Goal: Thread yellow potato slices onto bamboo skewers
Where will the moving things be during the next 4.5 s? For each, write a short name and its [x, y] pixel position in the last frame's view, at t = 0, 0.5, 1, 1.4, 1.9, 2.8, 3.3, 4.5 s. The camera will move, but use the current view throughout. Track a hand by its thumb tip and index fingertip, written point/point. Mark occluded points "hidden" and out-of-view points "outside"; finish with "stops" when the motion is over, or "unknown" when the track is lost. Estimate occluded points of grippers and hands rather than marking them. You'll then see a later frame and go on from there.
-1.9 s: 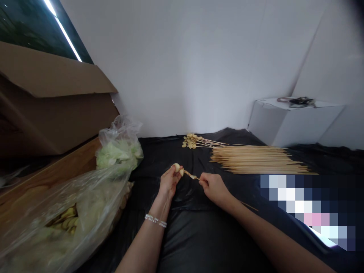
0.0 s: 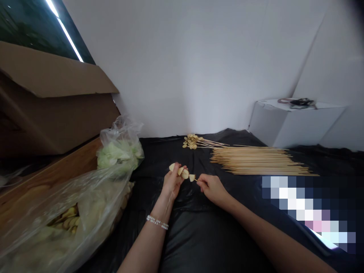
bamboo skewer with potato slices: [195, 179] [192, 177] [213, 154] [211, 149] [201, 142] stops
left hand: [177, 164]/[181, 165] [177, 164]/[178, 165] [185, 167]/[190, 169] [192, 172]/[194, 172] [192, 173]/[195, 172] [174, 164]/[184, 162] [183, 165]/[190, 166] [193, 171]/[198, 174]
right hand: [199, 182]/[200, 189] [199, 182]/[198, 186] [215, 160]/[214, 163] [216, 154]/[215, 158] [207, 144]/[204, 144] [195, 158]/[192, 161] [203, 179]/[200, 179] [209, 179]/[206, 178]

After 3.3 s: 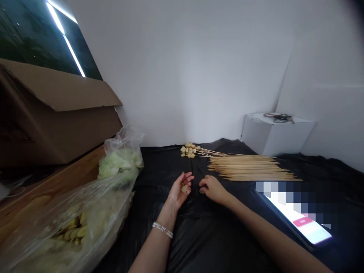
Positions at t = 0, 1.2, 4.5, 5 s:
clear bag of potato slices: [69, 229] [69, 229] [77, 213] [79, 230]
left hand: [185, 172]/[191, 173] [193, 178]/[198, 180] [11, 194]/[3, 198] [4, 263]/outside
right hand: [203, 186]/[200, 186] [209, 185]/[206, 185] [113, 172]/[114, 172] [121, 192]/[126, 180]

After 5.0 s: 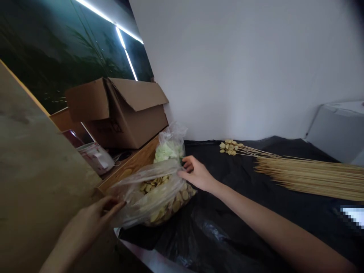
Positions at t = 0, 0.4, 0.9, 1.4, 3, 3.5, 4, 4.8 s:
bamboo skewer: hidden hidden hidden hidden hidden hidden [264, 157] [275, 187]
clear bag of potato slices: [154, 194] [151, 194] [161, 196] [160, 196] [203, 180] stops
left hand: [124, 201]/[120, 202] [148, 194]/[151, 188] [140, 192]/[139, 182] [140, 188]/[143, 185] unknown
right hand: [178, 174]/[180, 166] [154, 193]/[156, 190] [180, 176]/[173, 168] [180, 174]/[179, 173] [307, 171]/[303, 175] [299, 171]/[294, 170] [277, 166]/[266, 159] [255, 179]/[253, 180]

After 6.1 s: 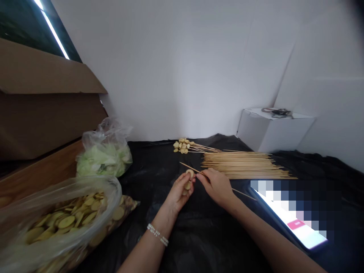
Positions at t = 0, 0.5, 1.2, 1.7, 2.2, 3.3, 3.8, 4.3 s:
bamboo skewer: [215, 180] [212, 185] [212, 186] [213, 186] [213, 186] [215, 193] [217, 190] [217, 187]
handful of potato slices: [187, 187] [174, 183] [174, 183] [174, 182] [173, 183] hidden hidden [184, 187]
round potato slice: [190, 174] [175, 169] [174, 169] [174, 169] [174, 170] [183, 172] [188, 174] [188, 173]
left hand: [190, 175]/[189, 174] [173, 169]/[176, 169] [173, 169]/[174, 169] [173, 170]/[174, 169] [174, 169]/[174, 169] [185, 172]/[184, 174] [189, 174]/[189, 175] [189, 173]/[189, 173]
right hand: [200, 175]/[202, 179] [199, 180]/[195, 179] [199, 181]/[195, 181] [198, 181]/[195, 180] [199, 182]/[195, 181] [198, 183]/[198, 186] [199, 182]/[197, 182] [199, 181]/[197, 180]

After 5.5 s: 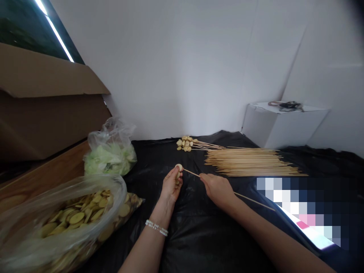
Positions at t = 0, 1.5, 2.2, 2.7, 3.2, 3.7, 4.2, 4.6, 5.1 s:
bamboo skewer: [220, 186] [220, 187] [219, 189] [220, 189] [221, 189] [222, 191] [222, 193] [224, 189] [221, 190]
handful of potato slices: [179, 180] [178, 183] [180, 182] hidden hidden hidden [183, 187] hidden hidden
round potato slice: [179, 168] [180, 169] [182, 169] [184, 169] [185, 171] [186, 171] [187, 172] [189, 172] [191, 172]
left hand: [179, 167]/[179, 168] [180, 169]/[181, 167] [182, 170]/[183, 168] [186, 170]/[185, 170] [188, 171]/[187, 171] [189, 171]/[187, 172] [191, 172]/[189, 173] [192, 173]/[190, 174] [195, 174]/[194, 175]

